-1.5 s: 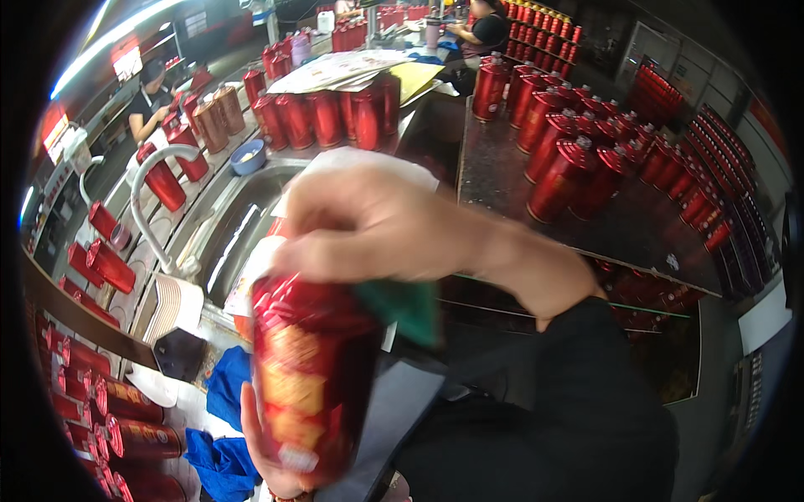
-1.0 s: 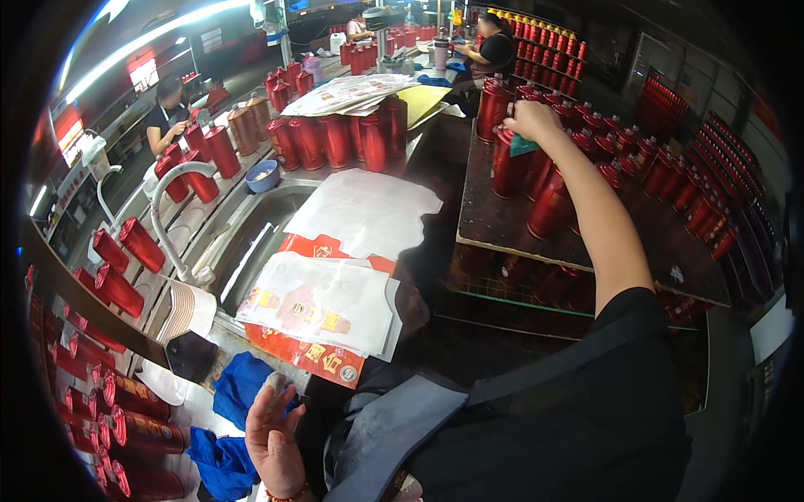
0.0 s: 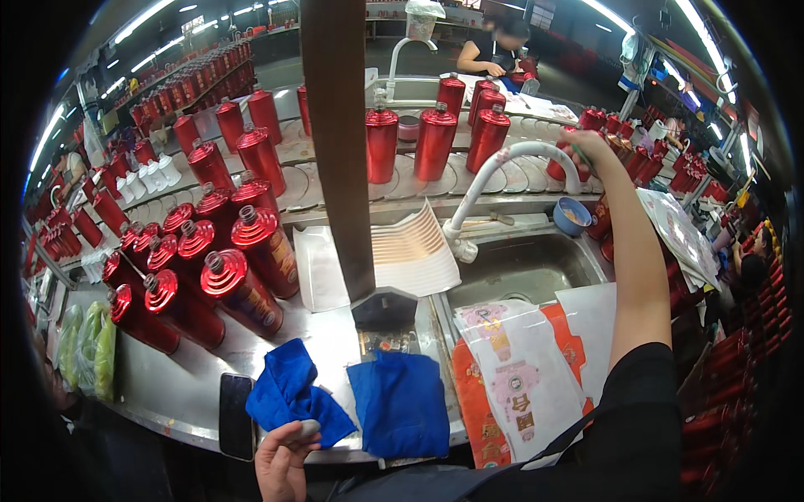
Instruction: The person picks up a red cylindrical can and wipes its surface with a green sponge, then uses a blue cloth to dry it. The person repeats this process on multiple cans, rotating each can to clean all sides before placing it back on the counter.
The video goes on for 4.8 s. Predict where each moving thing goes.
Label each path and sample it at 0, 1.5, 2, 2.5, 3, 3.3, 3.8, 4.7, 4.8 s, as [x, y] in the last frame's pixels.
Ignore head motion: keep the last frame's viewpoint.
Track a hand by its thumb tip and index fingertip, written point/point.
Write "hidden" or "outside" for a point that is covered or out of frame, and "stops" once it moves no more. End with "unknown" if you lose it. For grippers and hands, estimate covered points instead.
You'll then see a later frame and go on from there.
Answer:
red metallic bottle: [564, 157] [472, 405] [404, 379] [403, 364] [393, 363] stops
green plastic scraper: [582, 156] [568, 372] [485, 394] [568, 408] [579, 439] [561, 453] [567, 442] [627, 437] [623, 428]
transparent decal with gold lettering: [518, 402] [518, 402] [518, 402] [518, 402] [518, 402] [529, 401] [527, 402] [548, 427] [545, 414]
left hand: [281, 451]/[294, 427] [493, 437]/[436, 327] [404, 357]/[392, 332] [390, 339]/[393, 327] [368, 336]/[387, 333] [367, 337]/[384, 332] [369, 340]/[362, 315] [525, 433]/[523, 419] [522, 418]/[517, 405]
right hand: [558, 132]/[561, 147] [493, 335]/[497, 331] [424, 372]/[421, 319] [530, 387]/[542, 376] [551, 419]/[569, 403] [540, 424]/[548, 412] [542, 415]/[543, 413] [571, 430]/[552, 399] [571, 413]/[552, 383]

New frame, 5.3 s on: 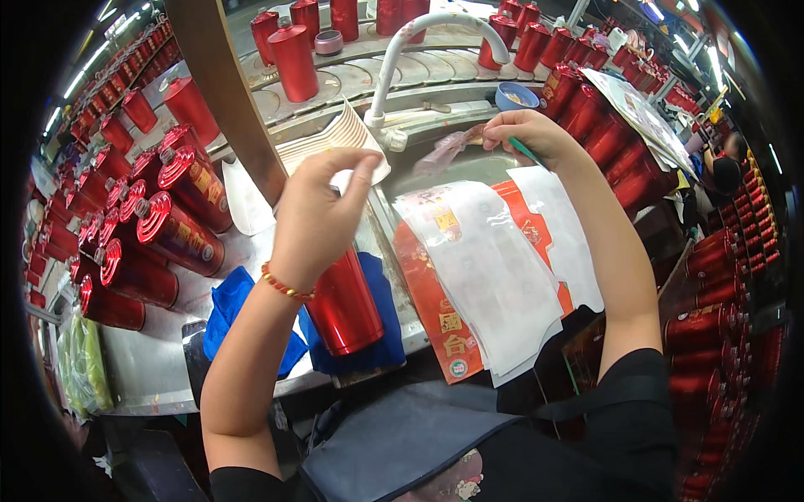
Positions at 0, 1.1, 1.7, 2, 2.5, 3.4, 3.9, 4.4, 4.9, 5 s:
red metallic bottle: [337, 291] [337, 291] [337, 291] [337, 291] [337, 291] [337, 291] [337, 291] [337, 291] [323, 280] [324, 281]
green plastic scraper: [526, 152] [542, 175] [541, 256] [551, 274] [542, 292] [474, 273] [378, 228] [400, 206] [424, 351] [427, 350]
transparent decal with gold lettering: [452, 147] [459, 177] [444, 252] [448, 269] [433, 304] [382, 295] [336, 263] [329, 264] [336, 263] [337, 264]
left hand: [364, 168]/[369, 162] [393, 229]/[388, 166] [421, 283]/[408, 273] [417, 299]/[389, 290] [402, 340]/[384, 331] [356, 340]/[339, 335] [341, 318]/[325, 320] [294, 325]/[289, 301] [350, 321]/[302, 275] [349, 321]/[303, 274]
right hand: [487, 134]/[482, 137] [476, 129]/[468, 126] [472, 217]/[460, 214] [483, 236]/[469, 232] [475, 256]/[464, 255] [390, 243]/[378, 244] [315, 215]/[309, 209] [346, 178]/[339, 153] [363, 330]/[366, 249] [367, 331]/[368, 249]

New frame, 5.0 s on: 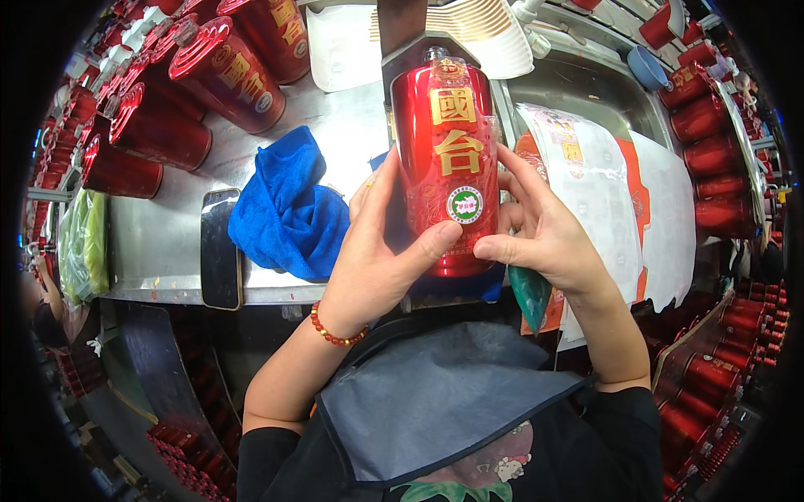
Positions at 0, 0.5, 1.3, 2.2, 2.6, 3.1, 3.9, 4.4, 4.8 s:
green plastic scraper: [530, 295] [526, 297] [526, 234] [529, 260] [529, 251] [532, 265] [530, 204] [528, 196] [554, 245]
left hand: [453, 230]/[398, 154] [443, 232]/[399, 160] [443, 79]/[421, 82] [446, 205]/[410, 128] [394, 187]/[400, 147] [404, 200]/[402, 162] [440, 80]/[415, 74] [403, 80]/[406, 84] [402, 211]/[405, 164]
right hand: [475, 251]/[489, 150] [472, 265]/[486, 153] [479, 172]/[462, 141] [482, 195]/[471, 151] [487, 188]/[467, 159] [482, 208]/[472, 153] [479, 141]/[461, 120] [483, 126]/[462, 120] [508, 176]/[490, 149]

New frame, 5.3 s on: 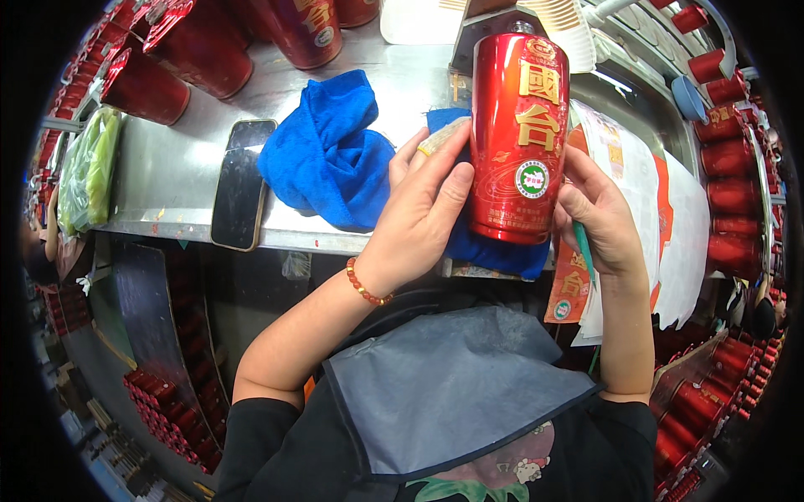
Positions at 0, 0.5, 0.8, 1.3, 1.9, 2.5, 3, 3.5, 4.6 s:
red metallic bottle: [519, 136] [503, 134] [496, 134] [513, 140] [528, 135] [520, 142] [518, 130] [507, 139] [507, 137]
green plastic scraper: [583, 248] [558, 204] [561, 197] [521, 278] [566, 215] [489, 295] [619, 171] [569, 185] [567, 215]
transparent decal with gold lettering: [535, 128] [511, 126] [494, 130] [530, 135] [567, 133] [550, 142] [536, 141] [514, 146] [519, 137]
left hand: [467, 175]/[470, 131] [496, 255]/[453, 103] [487, 238]/[452, 107] [503, 238]/[462, 106] [513, 220]/[494, 115] [499, 235]/[472, 124] [505, 224]/[457, 73] [525, 98]/[467, 54] [529, 138]/[478, 67]
right hand: [558, 183]/[542, 144] [576, 204]/[573, 157] [569, 209]/[566, 175] [555, 278]/[544, 251] [566, 262]/[543, 222] [540, 271]/[504, 244] [622, 173]/[625, 134] [547, 101]/[551, 122] [540, 149]/[541, 110]

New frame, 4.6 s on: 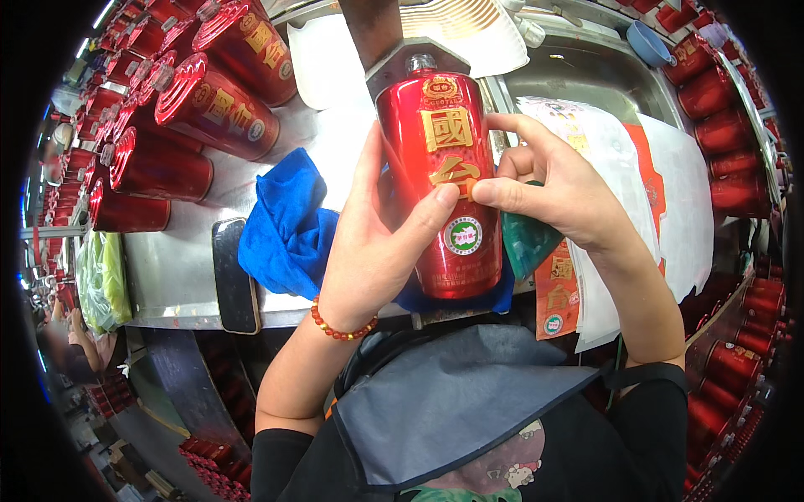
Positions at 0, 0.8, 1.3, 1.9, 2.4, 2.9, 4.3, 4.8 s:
green plastic scraper: [528, 240] [528, 258] [530, 250] [533, 239] [540, 198] [530, 200] [529, 198] [538, 161]
left hand: [454, 185]/[398, 115] [468, 217]/[409, 134] [450, 192]/[417, 130] [410, 146]/[418, 118] [413, 108]/[389, 92] [435, 95]/[410, 84] [456, 132]/[402, 80] [457, 132]/[405, 82]
right hand: [474, 188]/[481, 130] [476, 214]/[474, 148] [477, 194]/[469, 147] [472, 175]/[465, 145] [473, 134]/[474, 109] [463, 140]/[463, 113] [462, 133]/[461, 109] [486, 91]/[479, 85]

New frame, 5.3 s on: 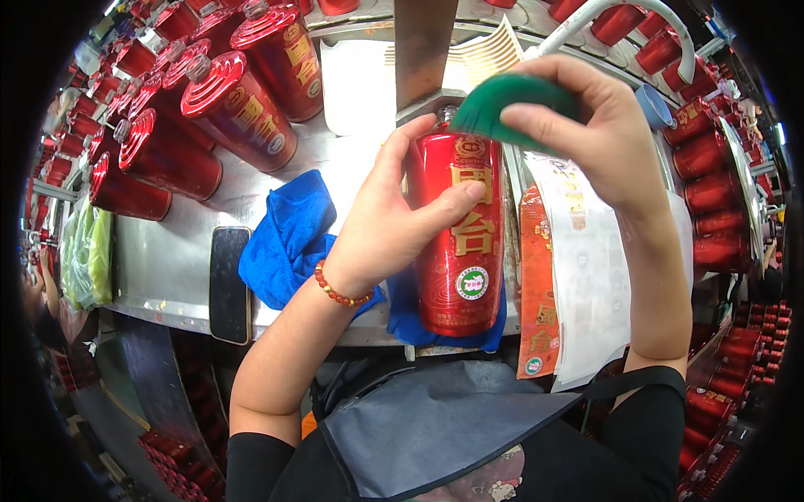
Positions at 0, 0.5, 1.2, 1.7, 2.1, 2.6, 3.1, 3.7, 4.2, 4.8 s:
red metallic bottle: [456, 228] [456, 227] [451, 228] [444, 224] [444, 226] [458, 225] [449, 227] [436, 223] [444, 225] [451, 226]
green plastic scraper: [513, 108] [514, 99] [533, 200] [514, 224] [545, 179] [524, 161] [506, 269] [532, 241] [483, 288] [506, 288]
transparent decal with gold lettering: [472, 233] [470, 233] [459, 234] [449, 228] [449, 228] [475, 227] [454, 228] [423, 226] [440, 228] [452, 226]
left hand: [477, 190]/[431, 127] [476, 190]/[430, 127] [451, 330]/[373, 162] [448, 341]/[394, 184] [443, 327]/[394, 188] [453, 324]/[407, 195] [443, 325]/[404, 193] [433, 324]/[397, 200] [445, 323]/[408, 194] [450, 321]/[408, 190]
right hand: [508, 124]/[500, 88] [514, 127]/[501, 90] [531, 199]/[535, 183] [526, 217]/[530, 199] [545, 198]/[547, 176] [528, 193]/[513, 165] [518, 264]/[521, 248] [529, 244]/[524, 228] [499, 320]/[488, 294] [522, 315]/[509, 287]

